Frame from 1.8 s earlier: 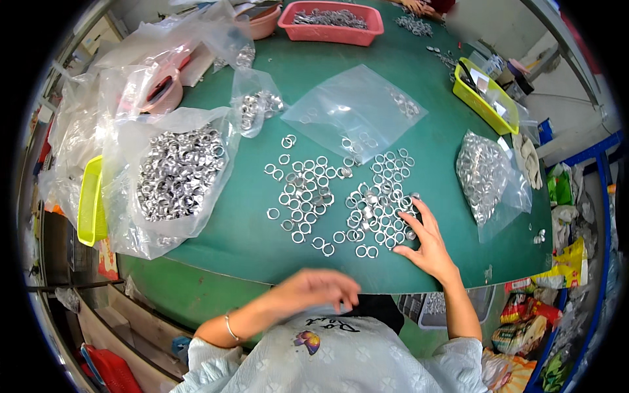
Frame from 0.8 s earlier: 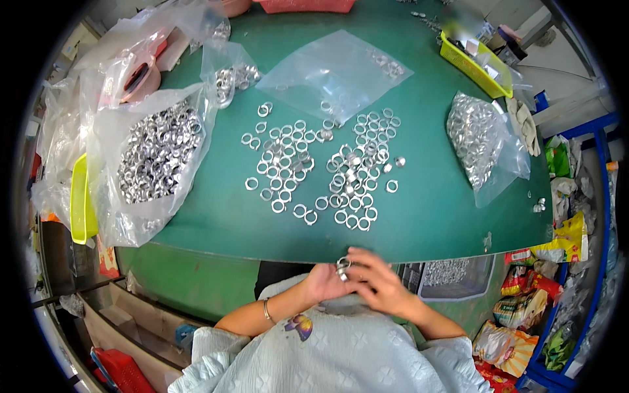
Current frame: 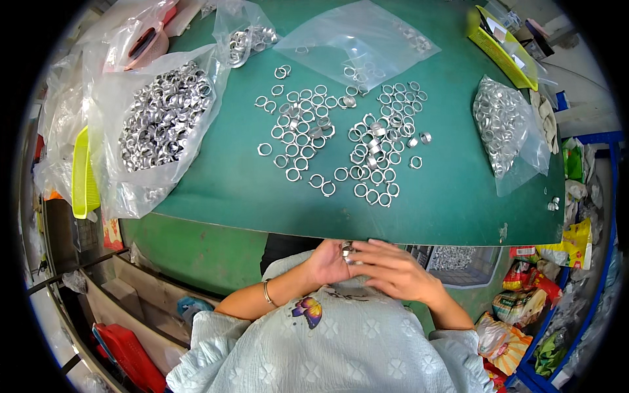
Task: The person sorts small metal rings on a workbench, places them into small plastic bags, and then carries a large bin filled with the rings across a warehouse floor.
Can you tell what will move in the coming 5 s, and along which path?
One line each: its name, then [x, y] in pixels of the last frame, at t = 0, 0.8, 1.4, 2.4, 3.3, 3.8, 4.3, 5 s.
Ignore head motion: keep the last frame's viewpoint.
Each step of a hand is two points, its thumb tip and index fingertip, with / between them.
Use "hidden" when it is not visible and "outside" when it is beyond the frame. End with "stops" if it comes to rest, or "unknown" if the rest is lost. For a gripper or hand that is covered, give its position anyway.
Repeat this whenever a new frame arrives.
clear plastic bag with a few rings: [358, 43] [358, 43] [358, 43] [358, 43] [361, 35] [373, 38] [413, 4] [365, 54]
handful of metal rings: [347, 253] [351, 258] [350, 251] [345, 252] [331, 235] [365, 26] hidden hidden
left hand: [348, 229]/[374, 235] [355, 254]/[378, 236] [343, 217]/[373, 226] [348, 225]/[367, 234] [333, 214]/[357, 202] [356, 9]/[351, 11] [328, 4]/outside [339, 164]/[352, 138]
right hand: [369, 283]/[356, 267] [377, 220]/[379, 191] [367, 237]/[371, 201] [356, 268]/[352, 259] [362, 70]/[365, 50] [410, 33]/[408, 29] outside [408, 130]/[412, 104]

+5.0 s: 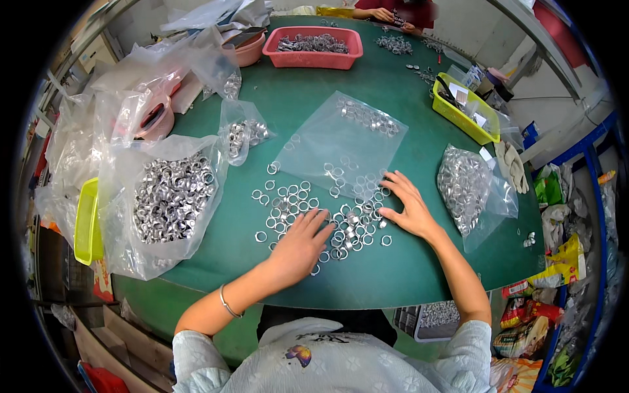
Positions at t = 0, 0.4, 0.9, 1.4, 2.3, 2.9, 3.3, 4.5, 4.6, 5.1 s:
clear plastic bag with a few rings: [344, 142] [344, 142] [344, 142] [344, 142] [344, 142] [344, 142] [344, 142] [344, 142] [344, 142] [352, 127]
handful of metal rings: hidden hidden [366, 287] [347, 318] [350, 312] [351, 314] [344, 317] [279, 327] [272, 308] [349, 120]
left hand: [323, 247]/[333, 225] [360, 335]/[376, 328] [338, 287]/[370, 294] [345, 296]/[368, 304] [341, 291]/[366, 294] [344, 290]/[375, 300] [339, 292]/[360, 298] [281, 310]/[294, 302] [271, 288]/[288, 278] [328, 102]/[341, 99]
right hand: [381, 212]/[383, 188] [379, 253]/[381, 228] [361, 308]/[359, 288] [358, 259]/[365, 226] [366, 307]/[365, 289] [387, 286]/[387, 278] [353, 317]/[352, 306] [348, 179]/[347, 153] [346, 173]/[346, 156] [367, 107]/[367, 107]

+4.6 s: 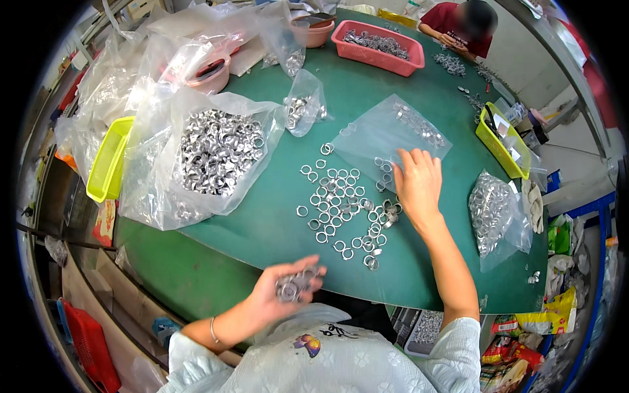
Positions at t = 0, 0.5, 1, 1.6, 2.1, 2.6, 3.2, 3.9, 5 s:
clear plastic bag with a few rings: [393, 136] [406, 129] [423, 118] [397, 140] stops
handful of metal rings: [296, 284] [406, 123] hidden hidden hidden hidden hidden hidden hidden
small metal ring: hidden hidden hidden hidden hidden [383, 209] [381, 212] [304, 119] hidden
left hand: [302, 263]/[318, 257] [391, 101]/[402, 102] [348, 158]/[353, 143] [339, 163]/[342, 144] [358, 204]/[371, 195] [375, 213]/[386, 205] [379, 218]/[387, 207] [318, 125]/[320, 107] [365, 279]/[386, 286]
right hand: [395, 170]/[399, 154] [429, 115]/[428, 115] [460, 106]/[464, 96] [395, 181]/[398, 158] [401, 224]/[401, 204] [394, 237]/[400, 209] [392, 231]/[395, 219] [390, 235]/[394, 223] [384, 285]/[392, 271]

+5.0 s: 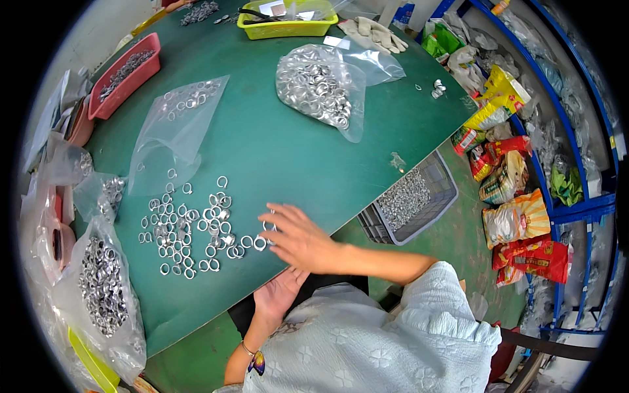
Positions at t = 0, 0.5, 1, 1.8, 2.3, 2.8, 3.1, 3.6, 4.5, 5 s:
handful of metal rings: [264, 234] [280, 284] [278, 288] [288, 291] [223, 315] hidden hidden hidden hidden hidden
handful of metal rings: hidden hidden hidden hidden hidden hidden hidden [259, 256] [288, 278] [289, 276]
small metal ring: hidden hidden hidden hidden hidden hidden hidden hidden [242, 215] [98, 206]
left hand: [262, 260]/[286, 246] [265, 267]/[284, 258] [254, 272]/[282, 261] [281, 279]/[295, 269] [211, 292]/[221, 288] [157, 160]/[163, 149] [277, 306]/[297, 296] [257, 263]/[287, 252] [269, 260]/[298, 252] [271, 260]/[298, 252]
right hand: [275, 252]/[264, 237] [271, 287]/[249, 269] [259, 260]/[245, 251] [259, 219]/[251, 211] [237, 198]/[227, 176] [235, 197]/[222, 170] [230, 217]/[211, 186] [271, 265]/[255, 254] [240, 207]/[238, 206] [97, 201]/[102, 197]

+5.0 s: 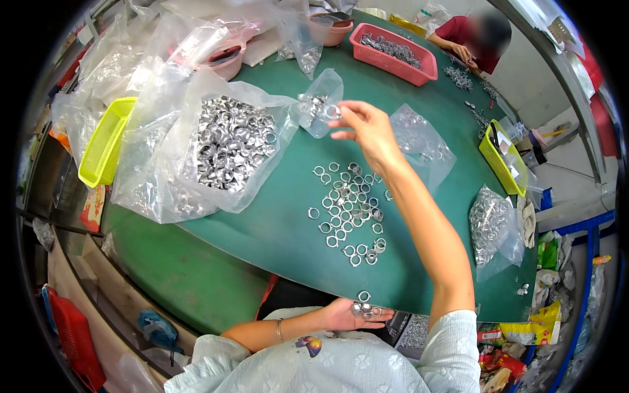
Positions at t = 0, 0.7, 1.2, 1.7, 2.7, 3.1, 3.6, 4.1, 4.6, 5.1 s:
handful of metal rings: [367, 310] [361, 309] [349, 311] [346, 311] hidden hidden hidden hidden hidden hidden
handful of metal rings: hidden hidden hidden hidden hidden hidden hidden [379, 243] [355, 309] [352, 305]
left hand: [369, 290]/[389, 304] [361, 284]/[388, 300] [353, 291]/[370, 297] [350, 298]/[362, 303] [397, 178]/[407, 169] [352, 132]/[364, 125] [349, 221]/[366, 205] [349, 325]/[362, 324] [338, 276]/[369, 286] [347, 280]/[375, 299]
right hand: [343, 113]/[339, 112] [363, 298]/[360, 274] [357, 326]/[352, 304] [379, 296]/[374, 291] [394, 272]/[390, 266] [377, 194]/[386, 172] [372, 227]/[372, 202] [376, 260]/[375, 236] [356, 320]/[354, 302] [368, 272]/[371, 263]

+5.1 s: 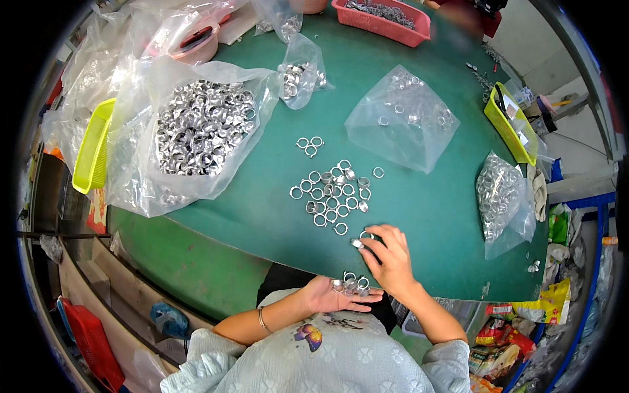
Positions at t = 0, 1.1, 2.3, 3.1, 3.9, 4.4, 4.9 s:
handful of metal rings: [351, 285] [350, 285] [342, 291] [337, 290] stops
small metal ring: [366, 237] [380, 233] [381, 235] [401, 223] [325, 122] hidden hidden
left hand: [345, 258]/[376, 278] [345, 256]/[376, 273] [354, 279]/[358, 282] [348, 278]/[354, 282] [348, 277]/[357, 284] [346, 276]/[353, 281] [342, 276]/[348, 279]
right hand: [365, 250]/[368, 240] [380, 248]/[382, 236] [384, 236]/[386, 230] [404, 219]/[399, 214] [328, 127]/[318, 112] [358, 159]/[344, 149] [360, 191]/[363, 163]

